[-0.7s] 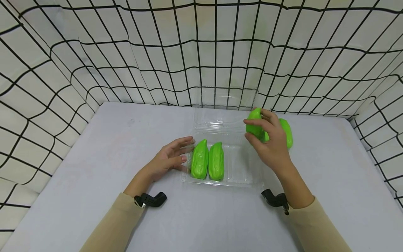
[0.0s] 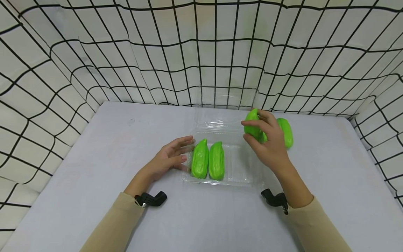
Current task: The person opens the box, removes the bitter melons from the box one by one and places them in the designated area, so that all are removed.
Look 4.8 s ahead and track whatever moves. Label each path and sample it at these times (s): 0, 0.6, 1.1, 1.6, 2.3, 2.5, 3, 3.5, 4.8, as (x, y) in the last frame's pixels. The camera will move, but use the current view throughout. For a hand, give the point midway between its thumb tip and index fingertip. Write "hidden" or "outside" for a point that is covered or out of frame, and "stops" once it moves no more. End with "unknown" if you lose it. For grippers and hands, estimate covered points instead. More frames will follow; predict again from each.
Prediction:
green bitter melon: (253, 126) (251, 127) (250, 127) (247, 131) (243, 137) (245, 136) (260, 131) (267, 127) (308, 127)
right hand: (236, 130) (234, 131) (234, 132) (230, 134) (227, 137) (230, 131) (247, 124) (255, 120) (294, 117)

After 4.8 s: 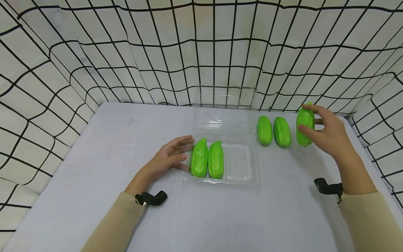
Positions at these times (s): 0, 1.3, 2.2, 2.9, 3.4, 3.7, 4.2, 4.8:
green bitter melon: (305, 126) (300, 134) (313, 134) stops
right hand: (292, 116) (285, 122) (257, 114) (218, 137) (204, 156) (203, 159) (204, 158) (209, 155)

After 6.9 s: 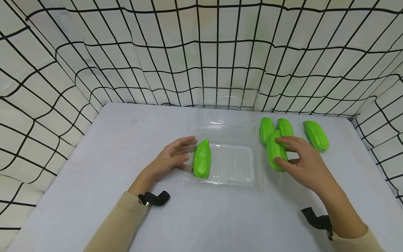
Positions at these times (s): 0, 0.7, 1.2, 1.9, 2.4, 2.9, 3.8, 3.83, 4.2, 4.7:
green bitter melon: (276, 150) (281, 161) (279, 165) stops
right hand: (266, 150) (269, 159) (268, 163) (267, 164) (261, 155) (241, 151) (213, 161) (213, 161) (206, 160) (198, 160)

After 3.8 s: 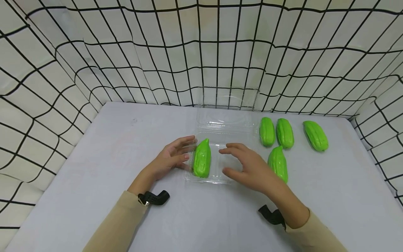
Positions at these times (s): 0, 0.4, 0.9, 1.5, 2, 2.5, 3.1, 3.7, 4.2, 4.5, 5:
green bitter melon: (202, 159) (202, 159) (202, 159) (202, 159) (207, 159) (210, 160) (215, 161) stops
right hand: (213, 160) (206, 160) (198, 160) (193, 166) (198, 166) (201, 166) (206, 165) stops

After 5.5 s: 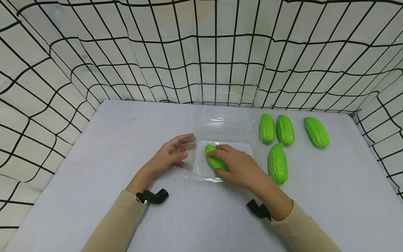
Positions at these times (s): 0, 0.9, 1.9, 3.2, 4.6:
green bitter melon: (215, 160) (215, 159) hidden (246, 140) (307, 132)

